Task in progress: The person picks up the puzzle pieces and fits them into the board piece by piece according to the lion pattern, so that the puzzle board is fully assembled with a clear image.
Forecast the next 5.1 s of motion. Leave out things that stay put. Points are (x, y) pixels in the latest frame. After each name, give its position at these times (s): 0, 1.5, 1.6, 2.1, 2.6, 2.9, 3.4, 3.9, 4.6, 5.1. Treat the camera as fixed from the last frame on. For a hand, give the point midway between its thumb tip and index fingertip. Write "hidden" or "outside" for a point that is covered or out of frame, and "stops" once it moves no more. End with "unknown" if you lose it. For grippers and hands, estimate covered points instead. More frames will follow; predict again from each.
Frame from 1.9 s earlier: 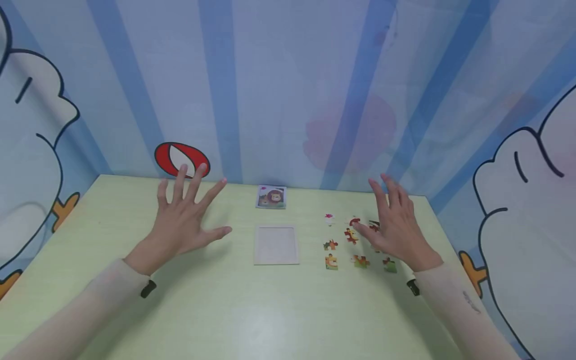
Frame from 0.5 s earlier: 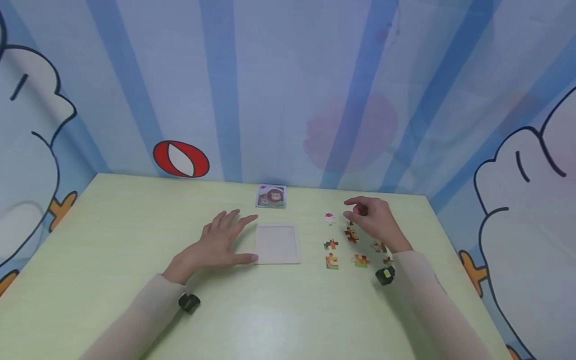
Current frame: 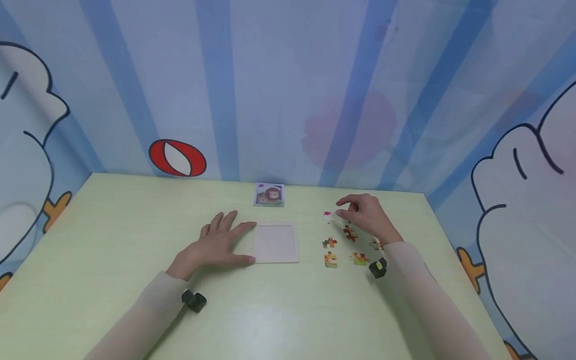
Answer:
white puzzle piece with pink spot: (328, 216) (328, 214) (327, 214) (317, 215) (304, 217) (299, 220) (286, 227) (276, 229) (266, 230) (263, 230)
right hand: (332, 207) (324, 212) (324, 210) (315, 210) (304, 213) (298, 215) (287, 220) (279, 222) (269, 223) (265, 222)

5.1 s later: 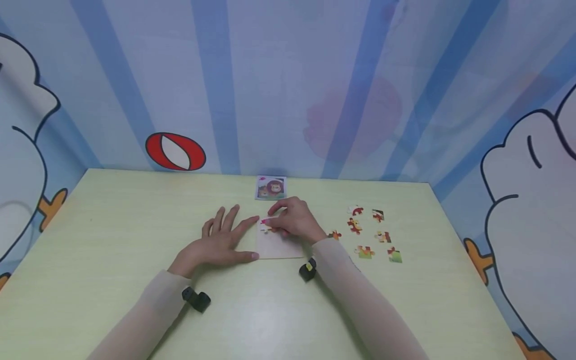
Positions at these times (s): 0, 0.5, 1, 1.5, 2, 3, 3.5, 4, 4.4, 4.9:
right hand: (268, 217) (268, 216) (268, 213) (276, 206) (296, 205) (343, 200) (353, 205) (351, 206) (352, 206) (352, 201)

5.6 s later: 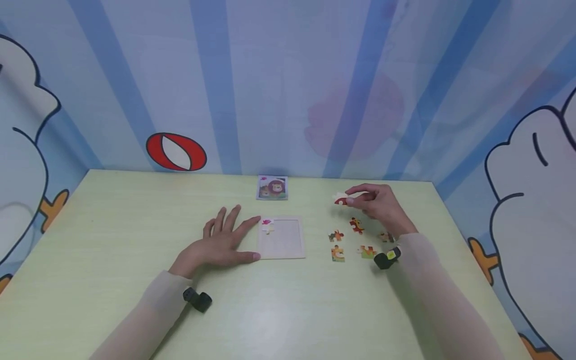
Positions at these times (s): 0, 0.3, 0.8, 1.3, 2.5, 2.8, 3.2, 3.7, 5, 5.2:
white puzzle piece with red mane arc: (341, 199) (334, 198) (321, 203) (306, 209) (283, 222) stops
right hand: (340, 197) (334, 196) (322, 199) (309, 205) (289, 216) (285, 219) (284, 219) (282, 219) (286, 211) (289, 210)

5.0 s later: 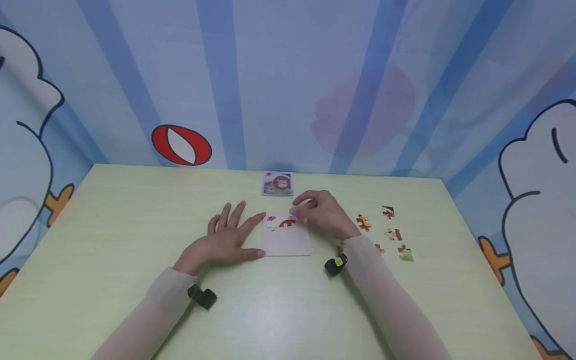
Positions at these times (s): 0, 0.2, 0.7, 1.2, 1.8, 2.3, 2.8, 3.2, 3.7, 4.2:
right hand: (291, 208) (295, 206) (310, 205) (326, 205) (349, 203) (368, 205) (379, 205) stops

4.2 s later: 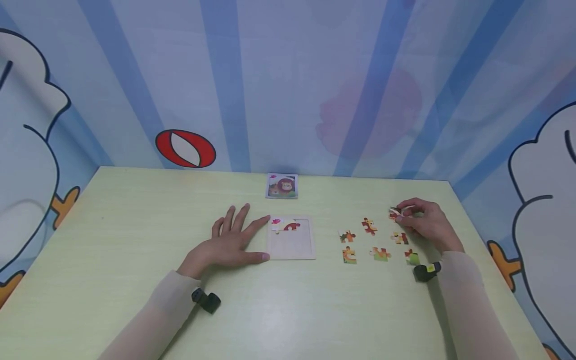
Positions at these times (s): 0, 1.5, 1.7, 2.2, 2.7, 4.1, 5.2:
puzzle piece with dark brown corner: (395, 213) (381, 211) (376, 212) (364, 214) (347, 218) (309, 224) (301, 225)
right hand: (387, 211) (376, 207) (372, 207) (360, 209) (345, 213) (310, 217) (301, 218)

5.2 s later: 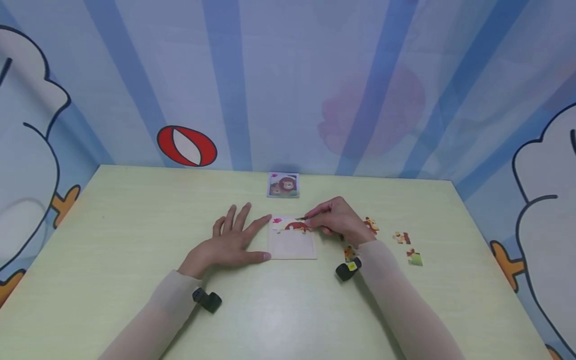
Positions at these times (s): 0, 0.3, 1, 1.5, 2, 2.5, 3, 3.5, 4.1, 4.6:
green and orange puzzle piece: (349, 236) (349, 236) (349, 236) (349, 236) (349, 236) (349, 236) (347, 235) (346, 235) (347, 229) (342, 221)
right hand: (303, 217) (302, 218) (304, 216) (318, 211) (330, 212) (341, 219) (343, 228) (342, 230) (344, 224) (339, 216)

